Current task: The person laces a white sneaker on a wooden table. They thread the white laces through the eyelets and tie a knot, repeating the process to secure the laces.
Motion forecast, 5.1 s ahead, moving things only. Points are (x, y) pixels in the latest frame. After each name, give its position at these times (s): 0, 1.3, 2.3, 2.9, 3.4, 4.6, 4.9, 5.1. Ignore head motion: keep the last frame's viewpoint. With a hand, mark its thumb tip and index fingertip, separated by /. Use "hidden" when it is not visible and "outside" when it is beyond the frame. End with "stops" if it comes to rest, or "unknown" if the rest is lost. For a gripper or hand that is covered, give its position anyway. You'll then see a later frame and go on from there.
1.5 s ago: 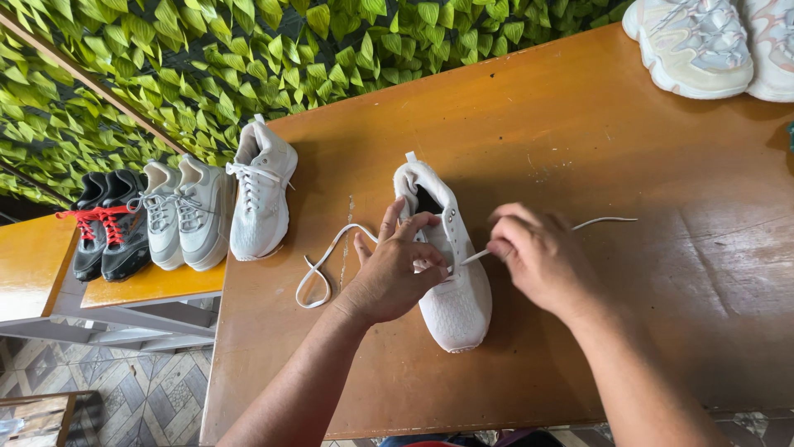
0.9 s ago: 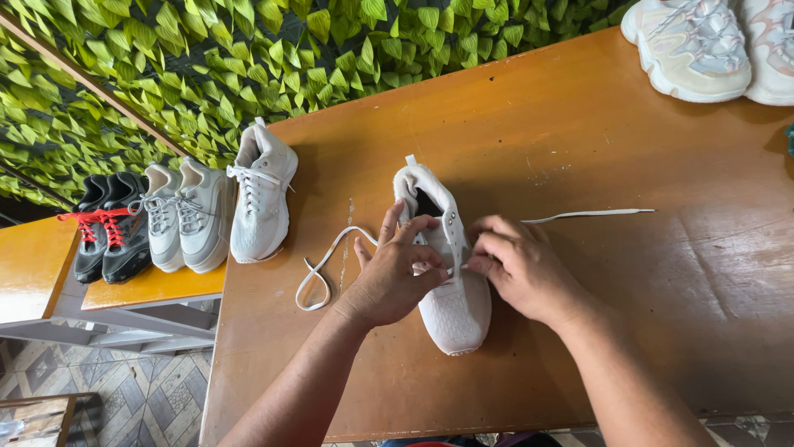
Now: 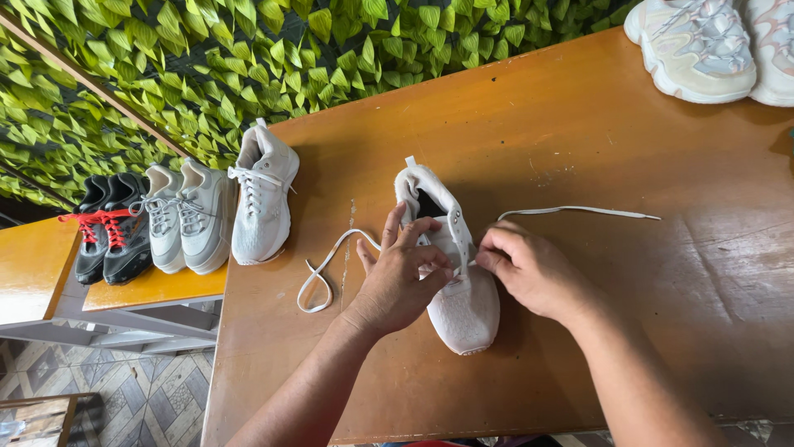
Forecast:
white knit sneaker: (453, 262) (422, 288) stops
white shoelace: (464, 268) (461, 266) (400, 273) (406, 292) (423, 306) (419, 303) (427, 289) (426, 289)
left hand: (447, 279)/(446, 280) (459, 274)/(470, 277) (275, 225)/(290, 239) (366, 262)/(370, 251) (387, 305)/(385, 303) (410, 309)/(407, 305) (385, 307)/(382, 303) (394, 305)/(391, 302)
right hand: (476, 257)/(483, 255) (467, 251)/(462, 215) (442, 291)/(443, 297) (429, 302)/(425, 306) (451, 309)/(451, 310) (424, 302)/(433, 299) (516, 264)/(516, 269) (490, 258)/(486, 240)

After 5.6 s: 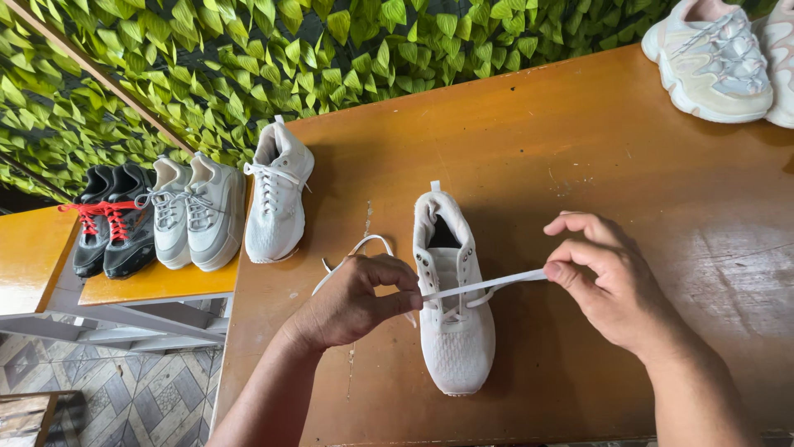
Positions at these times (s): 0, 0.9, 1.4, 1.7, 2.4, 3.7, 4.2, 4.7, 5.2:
white shoelace: (458, 291) (438, 292) (435, 288) (434, 298) (425, 303) (427, 298) (420, 293) (417, 296) (430, 294)
left hand: (417, 305)/(414, 303) (429, 297)/(429, 293) (433, 295)/(436, 278) (419, 290)/(416, 281) (413, 298)/(403, 269) (411, 298)/(405, 296) (364, 271)/(362, 281) (353, 259)/(350, 253) (395, 286)/(394, 287)
right hand: (544, 268)/(555, 268) (442, 301)/(447, 286) (441, 294)/(448, 292) (448, 293)/(455, 290) (432, 294)/(436, 295) (442, 293)/(434, 286) (444, 301)/(433, 280) (450, 297)/(439, 285) (483, 272)/(480, 261)

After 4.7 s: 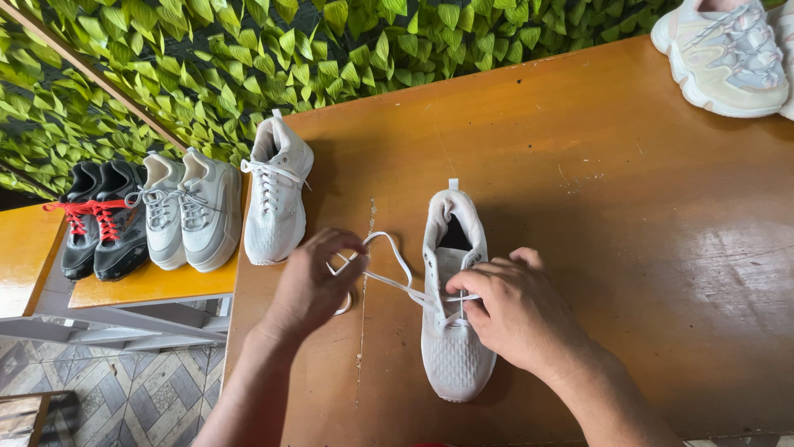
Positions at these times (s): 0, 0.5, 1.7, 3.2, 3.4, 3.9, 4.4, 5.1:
white knit sneaker: (455, 293) (455, 294) (492, 312) (491, 309) (487, 309) (488, 309) (487, 311) (509, 319)
white shoelace: (433, 299) (447, 297) (458, 316) (468, 321) (464, 316) (461, 314) (463, 319) (461, 344)
left hand: (365, 262)/(362, 255) (410, 289)/(408, 290) (385, 287)/(395, 292) (451, 307)/(448, 300) (439, 312)/(441, 312) (424, 296)/(422, 295) (433, 315)/(425, 312) (453, 363)/(468, 334)
right hand: (468, 300)/(456, 288) (503, 275)/(500, 263) (506, 319)/(516, 332) (485, 317)/(497, 324) (484, 326)/(496, 325) (484, 340)/(489, 310) (522, 322)/(499, 301) (456, 343)/(449, 314)

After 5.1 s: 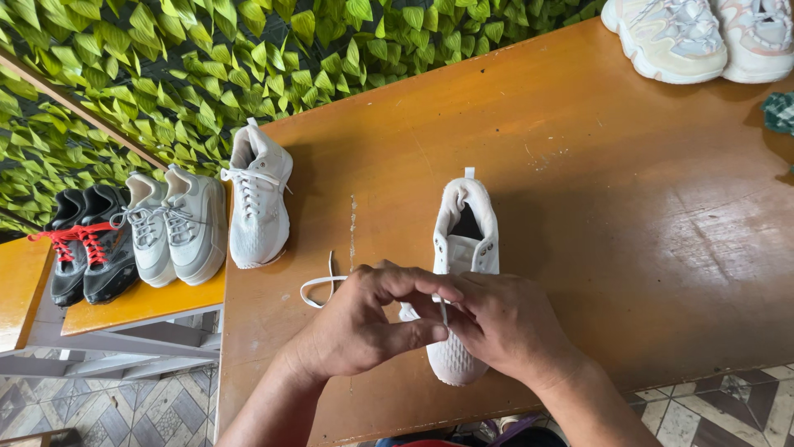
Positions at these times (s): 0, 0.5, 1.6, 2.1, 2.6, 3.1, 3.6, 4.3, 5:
white shoelace: (443, 310) (465, 287) (449, 310) (480, 305) (517, 288) (494, 275) (492, 278) (477, 279) (468, 245)
left hand: (436, 327)/(448, 299) (449, 296)/(452, 290) (432, 328)/(439, 327) (461, 299)/(478, 282) (497, 309)/(502, 298) (486, 293)/(490, 290) (488, 297)/(492, 294) (485, 303)/(486, 293) (365, 210)/(348, 183)
right hand: (440, 313)/(431, 285) (570, 241)/(534, 243) (445, 320)/(450, 306) (503, 311)/(497, 314) (652, 280)/(639, 286) (576, 259)/(562, 265) (522, 268)/(519, 255) (505, 228)/(486, 234) (490, 266)/(477, 282)

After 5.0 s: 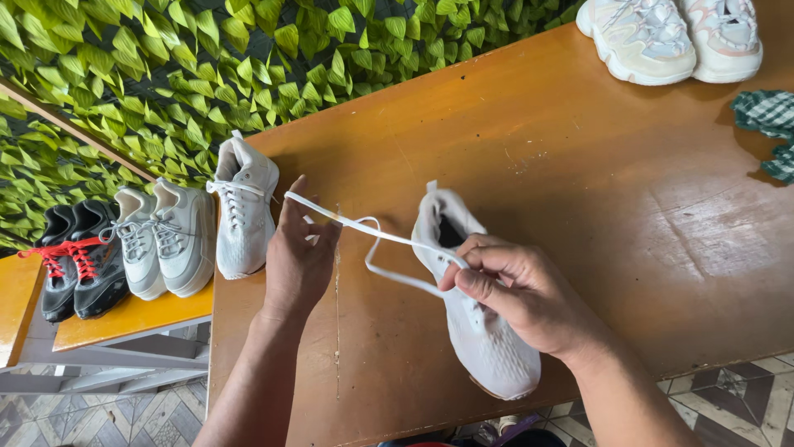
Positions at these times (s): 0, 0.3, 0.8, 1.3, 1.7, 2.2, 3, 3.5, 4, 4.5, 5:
white knit sneaker: (474, 294) (474, 294) (474, 289) (464, 260) (467, 266) (448, 264) stops
white shoelace: (440, 255) (470, 288) (482, 286) (471, 263) (490, 252) (421, 267) (395, 300) (411, 295) (465, 310) (460, 292) (460, 282)
left hand: (341, 220)/(325, 194) (422, 273)/(420, 265) (480, 340)/(475, 283) (462, 305)/(441, 233) (477, 238)/(504, 229) (404, 280)/(409, 283) (357, 303)/(363, 303) (395, 301)/(406, 316) (461, 328)/(463, 327) (457, 309)/(455, 292) (450, 292)/(449, 291)
right hand: (458, 276)/(448, 291) (476, 244)/(458, 248) (557, 192)/(533, 177) (628, 162)/(607, 151) (534, 202)/(515, 190) (504, 198)/(483, 191) (435, 294)/(423, 291) (380, 364)/(396, 389) (474, 288)/(464, 294) (471, 296)/(469, 295) (474, 281)/(472, 280)

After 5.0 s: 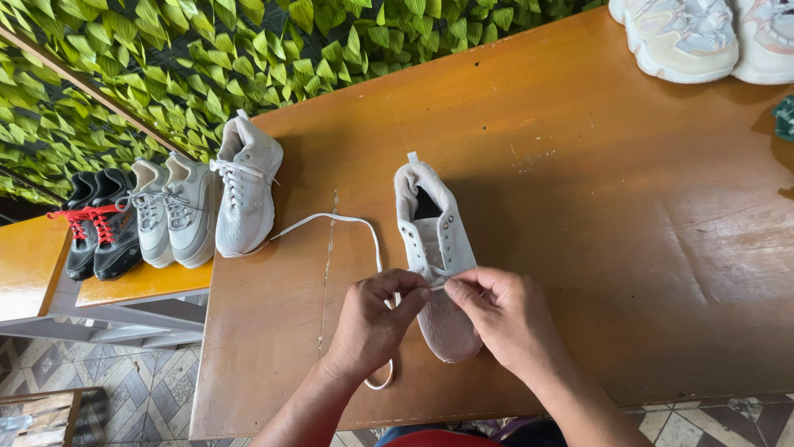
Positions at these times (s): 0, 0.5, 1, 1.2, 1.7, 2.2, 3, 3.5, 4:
white knit sneaker: (437, 258) (441, 261) (448, 265) stops
white shoelace: (437, 286) (438, 267) (450, 275) (456, 276) (457, 281) (451, 273) (441, 279) (438, 280) (444, 284)
left hand: (425, 295)/(426, 293) (426, 265)/(426, 260) (438, 273)/(443, 267) (443, 272)/(444, 270) (449, 277)/(448, 272) (438, 274)/(441, 271) (410, 262)/(424, 233) (406, 262)/(419, 240) (468, 337)/(382, 262)
right hand: (449, 287)/(448, 284) (445, 270)/(468, 264) (464, 272)/(466, 265) (464, 273)/(464, 265) (469, 270)/(463, 260) (512, 241)/(506, 243) (468, 264)/(477, 256) (529, 224)/(537, 213) (475, 259)/(484, 257)

